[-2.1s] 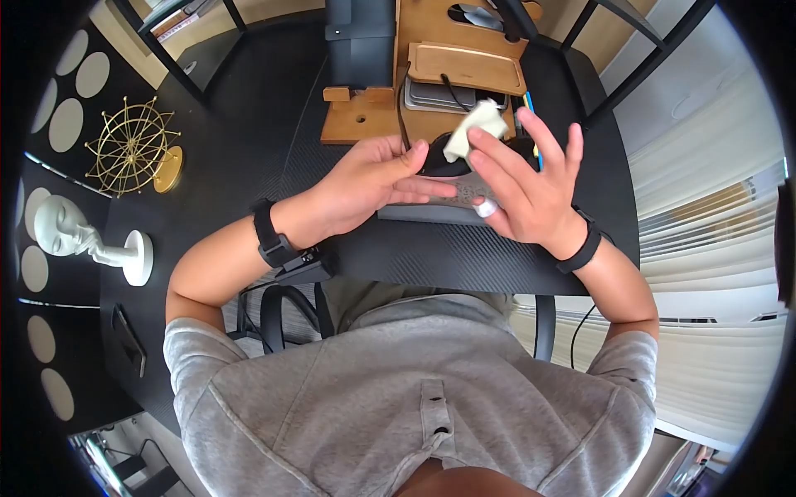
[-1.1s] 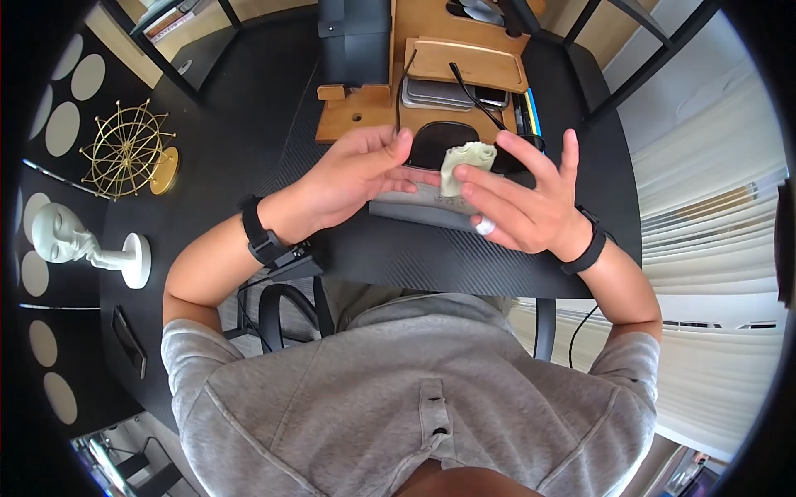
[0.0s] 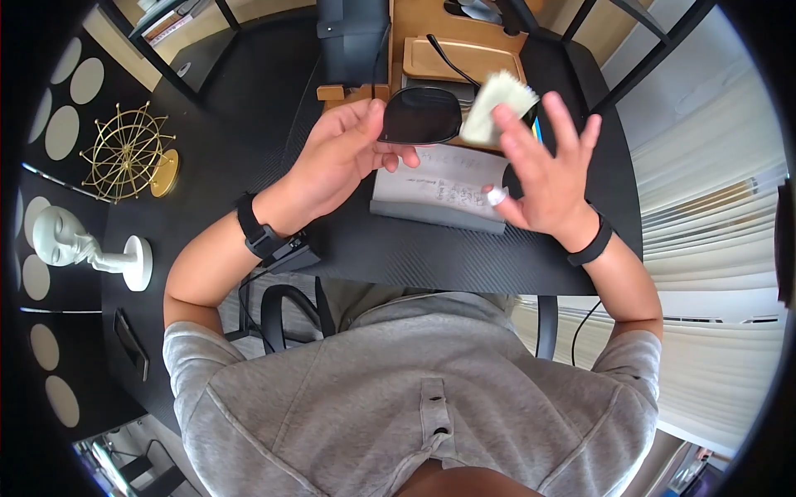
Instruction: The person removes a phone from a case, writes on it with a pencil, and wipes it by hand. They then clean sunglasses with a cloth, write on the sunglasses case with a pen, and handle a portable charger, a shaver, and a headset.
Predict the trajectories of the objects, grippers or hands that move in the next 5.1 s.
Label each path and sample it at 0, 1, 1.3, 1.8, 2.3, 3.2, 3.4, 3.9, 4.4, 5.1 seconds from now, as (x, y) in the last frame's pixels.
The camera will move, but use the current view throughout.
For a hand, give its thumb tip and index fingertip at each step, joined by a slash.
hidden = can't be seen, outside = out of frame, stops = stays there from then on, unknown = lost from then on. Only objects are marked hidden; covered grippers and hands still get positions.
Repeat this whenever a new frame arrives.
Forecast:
black sunglasses: (460, 114) (456, 113) (446, 97) (463, 111) (463, 125) (454, 121) (451, 108) (448, 99) (452, 104) (460, 119)
pale yellow cleaning cloth: (498, 106) (511, 89) (510, 94) (478, 142) (477, 153) (514, 191) (493, 169) (504, 141) (493, 139) (512, 145)
left hand: (369, 100)/(414, 118) (356, 95)/(409, 115) (344, 87)/(403, 100) (366, 101)/(394, 128) (381, 108)/(413, 127) (379, 105)/(402, 119) (377, 97)/(391, 112) (378, 101)/(376, 117) (380, 106)/(378, 119) (408, 153)/(384, 138)
right hand: (487, 185)/(501, 126) (501, 172)/(517, 115) (507, 167)/(521, 118) (510, 173)/(497, 158) (502, 174)/(486, 166) (524, 184)/(526, 175) (518, 166)/(511, 149) (525, 133)/(525, 122) (506, 158)/(503, 143) (518, 152)/(520, 138)

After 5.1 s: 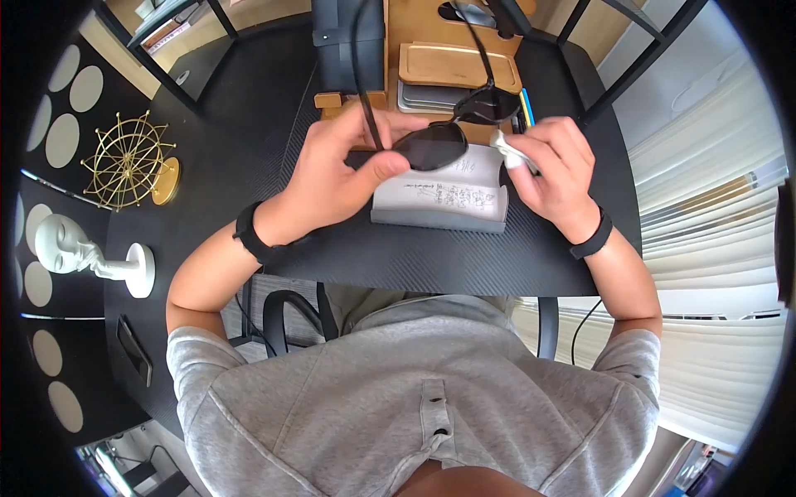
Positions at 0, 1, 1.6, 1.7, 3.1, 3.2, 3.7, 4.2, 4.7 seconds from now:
black sunglasses: (455, 125) (476, 157) (467, 152) (466, 144) (459, 158) (462, 158) (462, 155) (464, 156) (455, 165)
pale yellow cleaning cloth: (507, 149) (447, 173) (453, 180) (447, 173) (493, 149) (491, 145) (495, 175) (484, 176) (466, 156)
left hand: (405, 160)/(380, 146) (406, 194)/(408, 184) (409, 197)/(406, 185) (409, 196)/(402, 184) (410, 201)/(398, 187) (409, 202)/(398, 190) (409, 200)/(400, 191) (408, 200)/(399, 192) (403, 196)/(400, 192)
right hand: (513, 156)/(515, 142) (452, 219)/(452, 165) (457, 212)/(457, 165) (454, 213)/(447, 164) (495, 173)/(490, 143) (489, 176)/(486, 138) (495, 186)/(495, 168) (489, 189)/(479, 175) (470, 193)/(446, 160)

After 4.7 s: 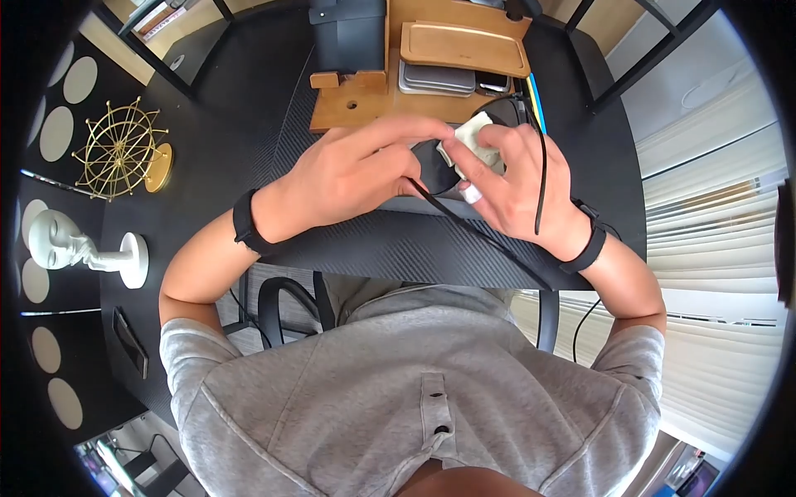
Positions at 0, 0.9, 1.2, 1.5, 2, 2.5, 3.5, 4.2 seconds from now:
black sunglasses: (460, 149) (456, 160) (465, 153) (459, 151) (458, 161) (460, 156) (432, 169) (430, 175)
pale yellow cleaning cloth: (473, 139) (464, 151) (458, 166) (443, 171) (462, 140) (458, 165) (516, 193) (471, 189)
left hand: (404, 181)/(401, 176) (402, 174)/(402, 178) (405, 177)/(403, 178) (401, 176)/(401, 177) (402, 180)/(401, 174) (406, 177)/(406, 175) (401, 160)/(380, 144) (404, 151)/(416, 130)
right hand: (476, 179)/(452, 143) (477, 187)/(464, 167) (475, 192)/(459, 181) (473, 198)/(441, 193) (479, 177)/(453, 160) (479, 197)/(466, 191) (510, 187)/(513, 174) (485, 186)/(477, 176)

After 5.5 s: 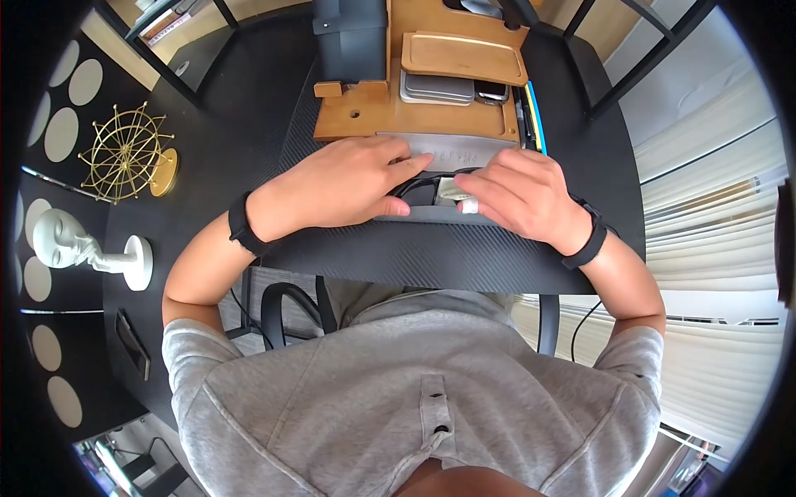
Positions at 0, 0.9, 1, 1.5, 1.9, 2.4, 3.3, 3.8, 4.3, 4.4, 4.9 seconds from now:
gray folding sunglasses case: (445, 184) (441, 187) (441, 186) (440, 184) (440, 185) (439, 184) (438, 191) (439, 196) (448, 202) (452, 202) (452, 192)
blue pencil: (539, 121) (539, 121) (539, 121) (539, 121) (539, 121) (539, 121) (539, 121) (539, 121) (539, 121) (556, 133) (563, 128)
left hand: (399, 217)/(427, 160) (400, 223)/(425, 172) (400, 223)/(423, 173) (398, 222)/(420, 174) (400, 222)/(421, 174) (401, 203)/(407, 164) (403, 210)/(394, 169) (400, 214)/(395, 176) (404, 221)/(394, 183) (405, 221)/(393, 183) (398, 194)/(385, 155)
right hand: (479, 201)/(467, 182) (474, 201)/(482, 187) (472, 207)/(483, 192) (466, 208)/(462, 197) (459, 214)/(448, 190) (465, 219)/(460, 200) (465, 229)/(470, 175) (477, 217)/(479, 185) (552, 117)/(557, 113) (546, 126)/(551, 121) (550, 130)/(553, 127)

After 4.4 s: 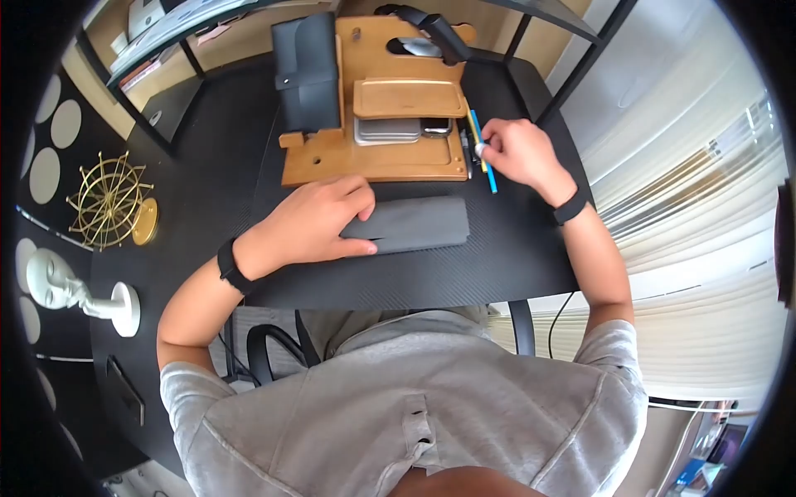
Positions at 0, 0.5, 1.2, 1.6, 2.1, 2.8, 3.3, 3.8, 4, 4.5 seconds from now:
black and silver pen: (466, 152) (466, 152) (466, 152) (466, 152) (466, 152) (464, 147) (479, 141) (494, 148) (491, 147) (487, 152)
left hand: (369, 248)/(355, 216) (360, 226)/(346, 193) (345, 198)/(341, 192) (349, 191)/(340, 194) stops
right hand: (486, 148)/(490, 143) (491, 151)/(493, 148) (497, 146)/(494, 129) (488, 142)/(486, 133) (480, 154)/(478, 143) (471, 174)/(483, 163) (490, 147)/(500, 146) (513, 123)/(520, 126) (509, 130)/(516, 128) (498, 138)/(506, 132)

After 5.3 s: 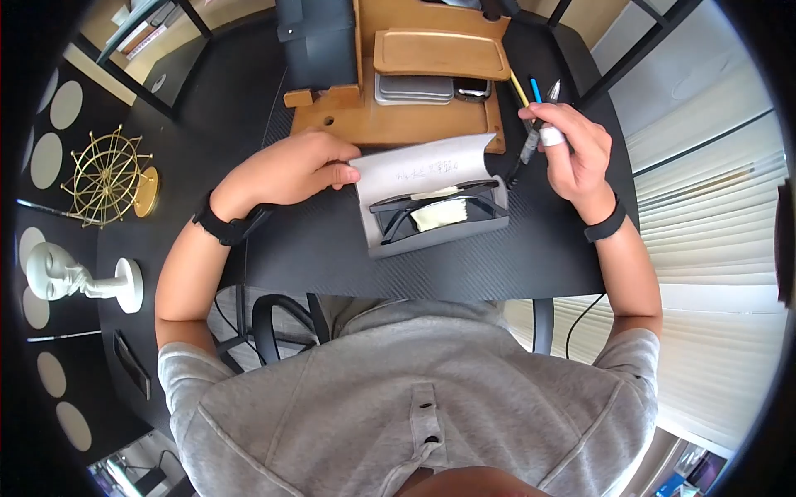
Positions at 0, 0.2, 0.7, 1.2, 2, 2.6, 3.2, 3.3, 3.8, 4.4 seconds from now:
black and silver pen: (534, 135) (532, 150) (570, 151) (498, 193) (473, 175) (477, 175) stops
left hand: (360, 174)/(344, 175) (360, 177)/(343, 180) (364, 174)/(334, 179) (364, 174)/(330, 187) (359, 174)/(332, 181) (366, 165)/(338, 180) (363, 173)/(347, 169) stops
right hand: (546, 126)/(530, 106) (547, 134)/(523, 117) (545, 141)/(538, 105) (461, 192)/(456, 180) (463, 175)/(446, 170) stops

